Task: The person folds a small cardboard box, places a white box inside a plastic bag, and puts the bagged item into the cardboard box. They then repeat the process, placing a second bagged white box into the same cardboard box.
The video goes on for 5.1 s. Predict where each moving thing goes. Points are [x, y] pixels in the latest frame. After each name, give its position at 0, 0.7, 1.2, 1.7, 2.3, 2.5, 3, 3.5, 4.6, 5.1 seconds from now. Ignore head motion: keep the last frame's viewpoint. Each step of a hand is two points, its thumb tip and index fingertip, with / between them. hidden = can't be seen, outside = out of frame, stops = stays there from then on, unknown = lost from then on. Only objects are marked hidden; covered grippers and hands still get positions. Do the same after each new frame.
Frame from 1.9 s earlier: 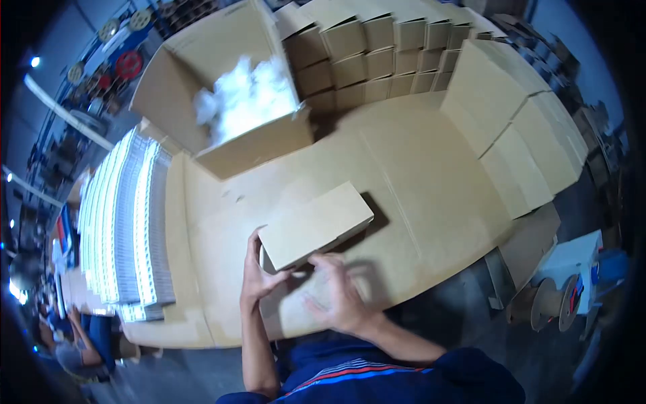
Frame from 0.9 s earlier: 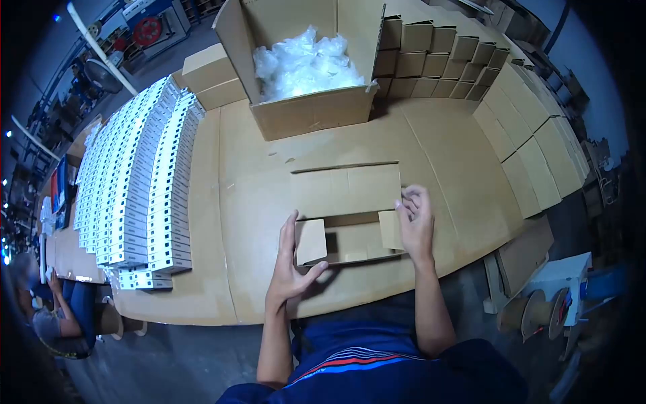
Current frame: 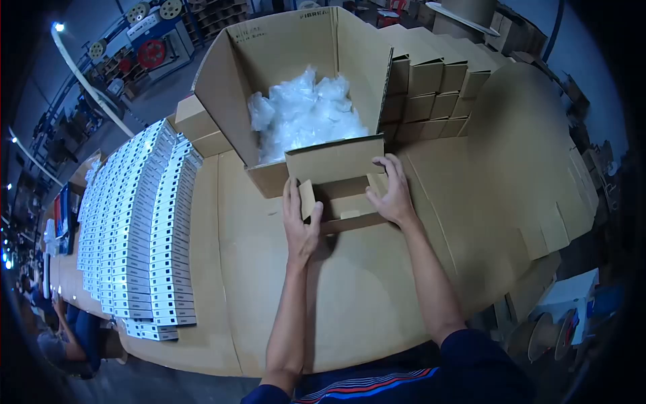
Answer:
small cardboard box: [343, 200] [349, 188] stops
white box with logo: hidden hidden [164, 331] [165, 333] [214, 326] [253, 283] [323, 84] [312, 71] [339, 151] [346, 301]
clear plastic bag: hidden hidden hidden hidden hidden hidden hidden [292, 94] [326, 229] [319, 318]
left hand: [318, 201]/[294, 178] [302, 215]/[279, 194] [198, 344]/[175, 334] [187, 341]/[167, 329] [232, 343]/[223, 336] [270, 317]/[255, 304] [264, 102]/[264, 100] [277, 83]/[276, 84] [285, 218]/[296, 229] [287, 316]/[301, 325]
right hand: [371, 189]/[377, 162] [401, 163]/[407, 147] [215, 320]/[194, 305] [194, 318]/[172, 313] [234, 337]/[219, 319] [261, 291]/[251, 286] [321, 105]/[311, 99] [290, 94]/[299, 81] [338, 155]/[337, 174] [336, 327]/[339, 312]

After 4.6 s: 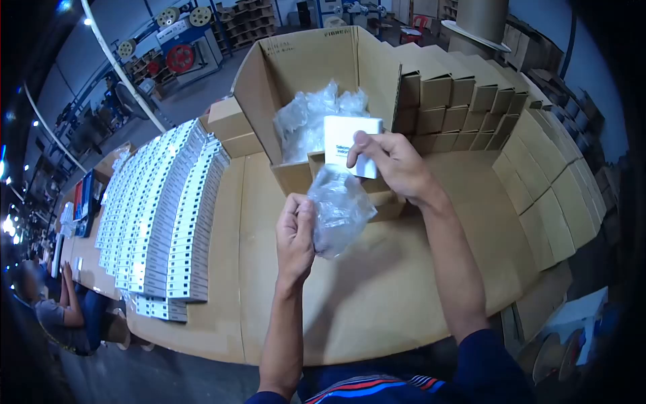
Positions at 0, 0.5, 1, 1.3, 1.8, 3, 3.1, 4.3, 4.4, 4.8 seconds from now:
white box with logo: [351, 145] [352, 283] [357, 294] [371, 300] [375, 298] [364, 289] [356, 292] [329, 297] [328, 293] [317, 290]
clear plastic bag: [338, 212] [326, 300] [341, 301] [344, 322] [343, 318] [333, 303] [331, 305] [332, 316] [332, 319] [322, 314]
left hand: [304, 200]/[313, 212] [296, 296]/[309, 307] [346, 314]/[337, 308] [332, 299]/[321, 297] [341, 301]/[332, 287] [345, 322]/[328, 297] [345, 325]/[329, 299] [341, 324]/[326, 300] [312, 315]/[320, 295] [293, 298]/[306, 285]
right hand: [350, 149]/[349, 166] [340, 309]/[345, 297] [347, 320]/[355, 313] [361, 323]/[369, 315] [368, 317]/[372, 310] [356, 311]/[359, 305] [353, 313]/[356, 304] [340, 288]/[350, 275] [334, 285]/[342, 273] [344, 298]/[348, 283]

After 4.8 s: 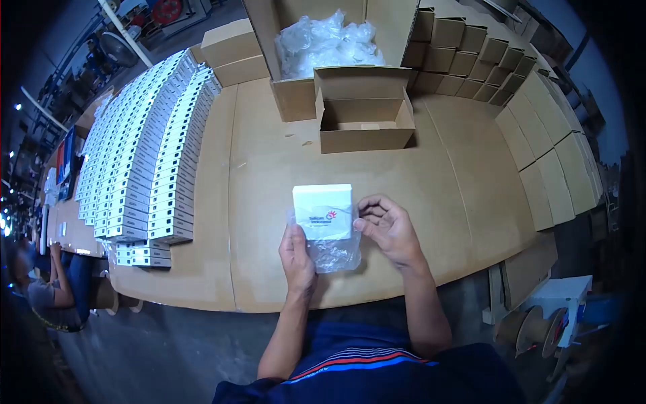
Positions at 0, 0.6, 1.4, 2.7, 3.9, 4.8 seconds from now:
white box with logo: [323, 212] [332, 224] [334, 223] [368, 142] [403, 112] [404, 116]
clear plastic bag: [328, 242] [335, 220] [334, 220] [366, 139] [401, 111] [403, 115]
left hand: [294, 225]/[308, 211] [296, 227]/[302, 204] [308, 216]/[318, 215] [338, 191]/[317, 151] [347, 162]/[328, 126] [204, 261]/[183, 246]
right hand: [355, 222]/[359, 205] [358, 230]/[365, 199] [381, 214]/[379, 206] [393, 162]/[399, 152] [406, 117]/[410, 114] [239, 224]/[222, 205]

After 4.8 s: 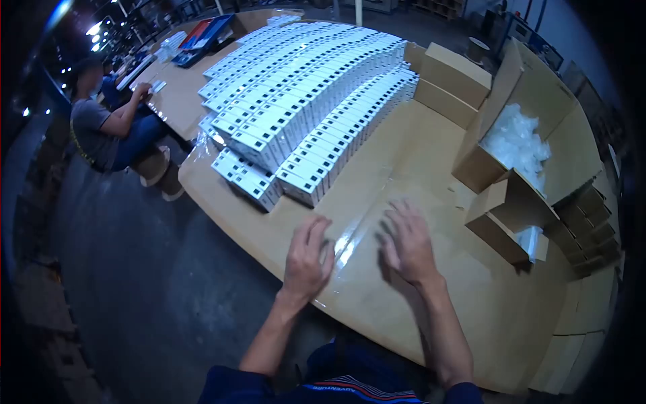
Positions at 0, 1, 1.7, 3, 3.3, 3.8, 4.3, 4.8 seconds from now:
white box with logo: [297, 189] [302, 216] [539, 223] [533, 263] [485, 292] [498, 306] [498, 316] [484, 319]
clear plastic bag: hidden hidden hidden [507, 278] [466, 306] [461, 314] [475, 319] [457, 323]
left hand: [330, 243]/[327, 219] [299, 239]/[302, 225] [528, 180]/[534, 162] [494, 248]/[490, 266] [477, 292]/[481, 281] [454, 296]/[435, 321] [472, 320]/[481, 313] [472, 294]/[483, 275]
right hand: [388, 238]/[389, 213] [346, 213]/[332, 173] [533, 233]/[530, 222] [536, 265]/[525, 271] [488, 295]/[474, 289] [485, 315]/[479, 308] [469, 323]/[480, 320] [463, 329]/[465, 328]

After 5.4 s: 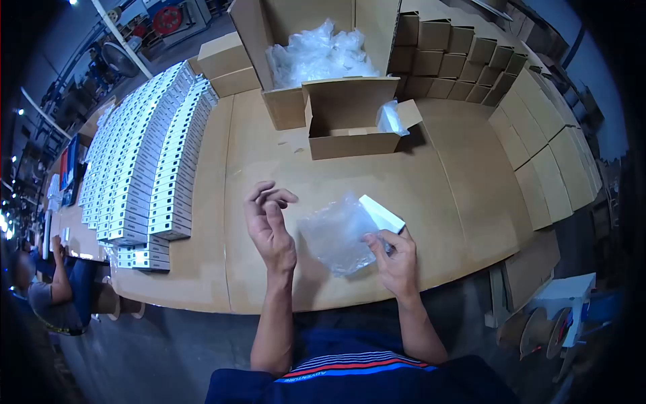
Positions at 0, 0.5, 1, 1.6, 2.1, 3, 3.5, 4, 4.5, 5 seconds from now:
white box with logo: [380, 217] [382, 215] [365, 184] [371, 191] [324, 209] [325, 216] [326, 225] [333, 232] stops
clear plastic bag: [337, 236] [338, 228] [339, 245] [336, 243] [335, 247] [328, 238] [325, 222] [332, 228] [326, 227] [328, 235]
left hand: [282, 200]/[275, 183] [349, 245]/[328, 221] [342, 256]/[325, 233] [335, 254]/[319, 230] [337, 249]/[317, 226] [295, 228]/[307, 215] [287, 222]/[299, 204] [313, 221]/[327, 222] [298, 217]/[303, 202] [326, 245]/[324, 226]
right hand: [362, 239]/[366, 239] [372, 237]/[368, 228] [381, 198]/[408, 180] [379, 188]/[395, 169] [328, 201]/[325, 188] [354, 217]/[352, 212] [344, 230]/[347, 201] [347, 229]/[344, 225] [340, 243]/[337, 224] [346, 238]/[342, 221]

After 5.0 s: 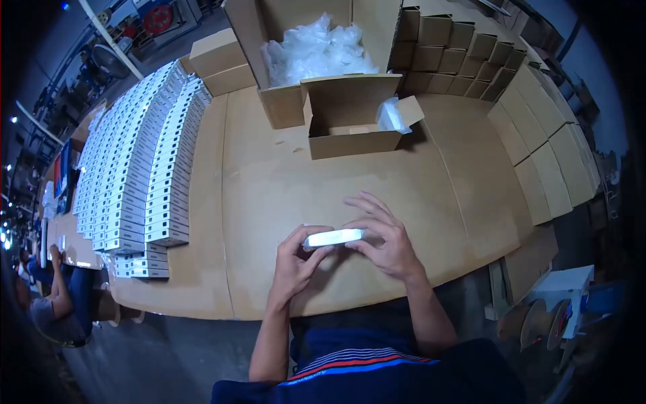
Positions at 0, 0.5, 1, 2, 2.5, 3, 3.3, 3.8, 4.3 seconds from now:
white box with logo: [334, 238] [370, 143] [387, 107] [382, 121] stops
clear plastic bag: [332, 238] [368, 141] [385, 106] [381, 121] stops
white box with logo: hidden hidden hidden hidden [151, 240] [164, 253] [203, 240] [329, 82] [342, 34]
left hand: [331, 249]/[328, 230] [326, 189]/[310, 147] [324, 173]/[317, 133] [245, 237]/[231, 218] [173, 257]/[154, 238] [176, 266]/[167, 257] [218, 267]/[210, 259] [294, 95]/[289, 86] [313, 74]/[310, 69]
right hand: [352, 242]/[347, 226] [392, 161]/[396, 146] [393, 119]/[395, 109] [317, 168]/[315, 139] [189, 236]/[166, 222] [185, 237]/[161, 220] [215, 250]/[206, 228] [337, 98]/[323, 98] [338, 45]/[329, 39]

